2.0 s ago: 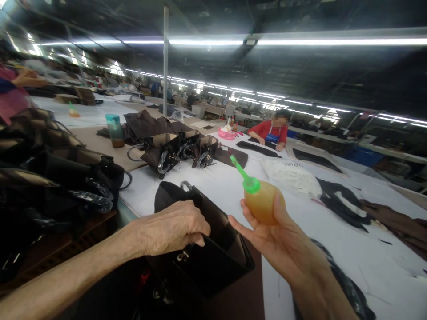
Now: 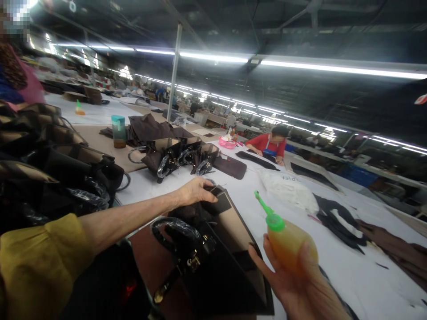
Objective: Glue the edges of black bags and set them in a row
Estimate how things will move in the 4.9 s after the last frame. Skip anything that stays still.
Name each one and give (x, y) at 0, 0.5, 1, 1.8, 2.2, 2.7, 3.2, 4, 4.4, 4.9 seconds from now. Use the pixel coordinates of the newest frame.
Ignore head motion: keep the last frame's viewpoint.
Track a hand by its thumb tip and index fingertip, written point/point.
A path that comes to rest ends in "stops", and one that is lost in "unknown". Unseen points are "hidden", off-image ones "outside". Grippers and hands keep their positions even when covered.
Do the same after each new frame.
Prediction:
glue squeeze bottle with green nozzle: (290, 244) (304, 286) (275, 277) (262, 282) (264, 272) (260, 269) (256, 280) (245, 318) outside (264, 265)
black handbag with gold clasp: (213, 262) (153, 285) (143, 305) (146, 305) (146, 307) (143, 307) (150, 299) (151, 300) (156, 290) (178, 242)
left hand: (218, 201)/(218, 196) (208, 242)/(208, 236) (196, 259)/(198, 250) (194, 260)/(195, 250) (195, 257)/(194, 250) (198, 250)/(198, 246) (197, 247)/(198, 243) (197, 245)/(198, 243) (197, 238)/(199, 236) (211, 210)/(212, 204)
right hand: (305, 236)/(285, 226) (305, 291)/(306, 267) (277, 280)/(285, 261) (263, 289)/(274, 266) (263, 278)/(274, 257) (260, 270)/(266, 254) (255, 283)/(262, 264) (244, 318)/(251, 294) outside/(250, 297) (265, 267)/(270, 252)

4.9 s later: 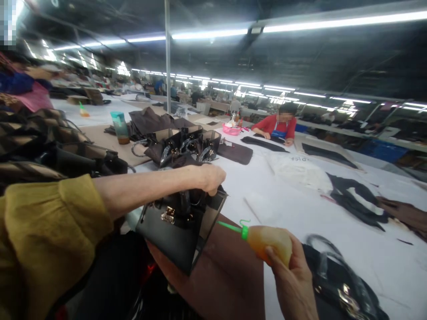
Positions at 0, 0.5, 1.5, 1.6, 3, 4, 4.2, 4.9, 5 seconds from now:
glue squeeze bottle with green nozzle: (268, 243) (264, 222) (247, 250) (247, 251) (237, 251) (239, 255) (239, 257) stops
black handbag with gold clasp: (180, 224) (181, 227) (184, 226) (182, 229) (157, 275) (161, 282) (160, 285) stops
left hand: (211, 193)/(213, 188) (211, 196)/(212, 190) (210, 203)/(212, 196) (209, 207)/(209, 198) (189, 233)/(195, 224) (189, 239)/(193, 230) (187, 244)/(192, 236) (184, 251)/(192, 243) (184, 251)/(192, 242)
right hand: (268, 244)/(275, 230) (263, 226)/(274, 213) (248, 250)/(255, 236) (247, 250)/(254, 237) (237, 250)/(243, 238) (237, 254)/(243, 242) (238, 254)/(243, 244) (234, 255)/(241, 244) (234, 256)/(241, 243)

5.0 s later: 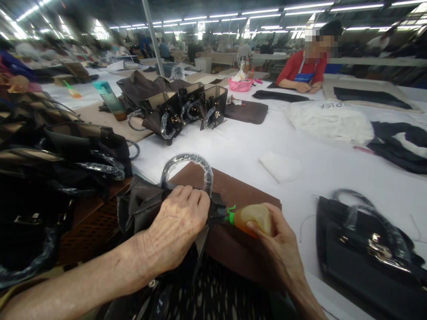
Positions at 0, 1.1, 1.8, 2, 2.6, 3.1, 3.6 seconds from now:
glue squeeze bottle with green nozzle: (252, 220) (257, 233) (260, 260) (261, 264) (262, 261) (267, 278) (258, 249)
black handbag with gold clasp: (170, 253) (169, 259) (171, 265) (171, 266) (170, 266) (170, 268) (167, 254)
right hand: (250, 220)/(258, 206) (255, 229)/(257, 219) (259, 257)/(257, 237) (261, 261)/(258, 241) (262, 255)/(257, 244) (266, 270)/(263, 253) (258, 247)/(265, 231)

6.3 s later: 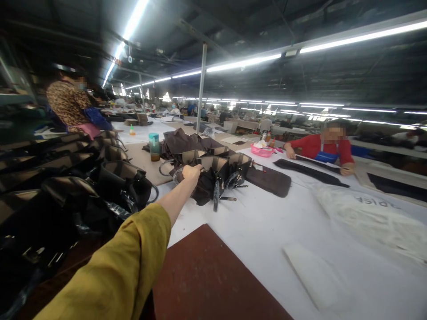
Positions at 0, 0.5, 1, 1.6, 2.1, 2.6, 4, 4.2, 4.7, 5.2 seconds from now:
glue squeeze bottle with green nozzle: hidden hidden hidden hidden hidden hidden outside (304, 291) (257, 241) (253, 258)
left hand: (197, 167)/(193, 168) (201, 178)/(198, 179) (236, 229)/(230, 216) outside unknown

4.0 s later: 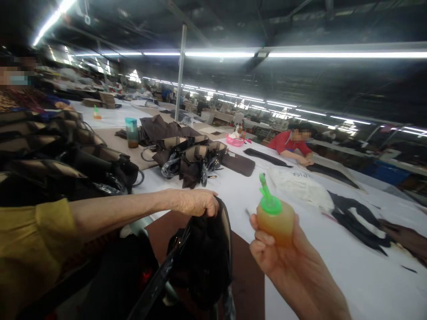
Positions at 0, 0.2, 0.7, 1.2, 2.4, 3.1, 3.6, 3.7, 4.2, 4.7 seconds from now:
glue squeeze bottle with green nozzle: (275, 222) (252, 202) (231, 187) (229, 195) (254, 209) (242, 217) (243, 219) (247, 219) (297, 242) (317, 295)
black handbag with gold clasp: (204, 258) (203, 260) (199, 252) (182, 261) (193, 235) (191, 238) (196, 241) (197, 240) (203, 242) (194, 279)
left hand: (200, 210)/(200, 220) (198, 214)/(198, 225) (202, 289)/(205, 261) (167, 315)/(165, 308) (194, 268)/(196, 248) (197, 222)/(183, 205) (192, 213)/(191, 209) (190, 212)/(192, 207) (203, 197)/(206, 201) (213, 236)/(218, 245)
right hand: (292, 212)/(265, 206) (265, 194)/(249, 192) (241, 184)/(232, 181) (238, 190)/(232, 182) (261, 201)/(252, 194) (248, 204)/(237, 199) (251, 206)/(240, 203) (254, 206)/(243, 203) (305, 232)/(280, 222) (318, 293)/(324, 271)

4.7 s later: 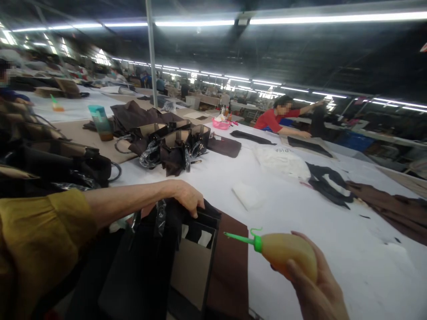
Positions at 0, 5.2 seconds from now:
glue squeeze bottle with green nozzle: (287, 255) (259, 286)
right hand: (287, 254)/(295, 234) (260, 277)/(254, 267)

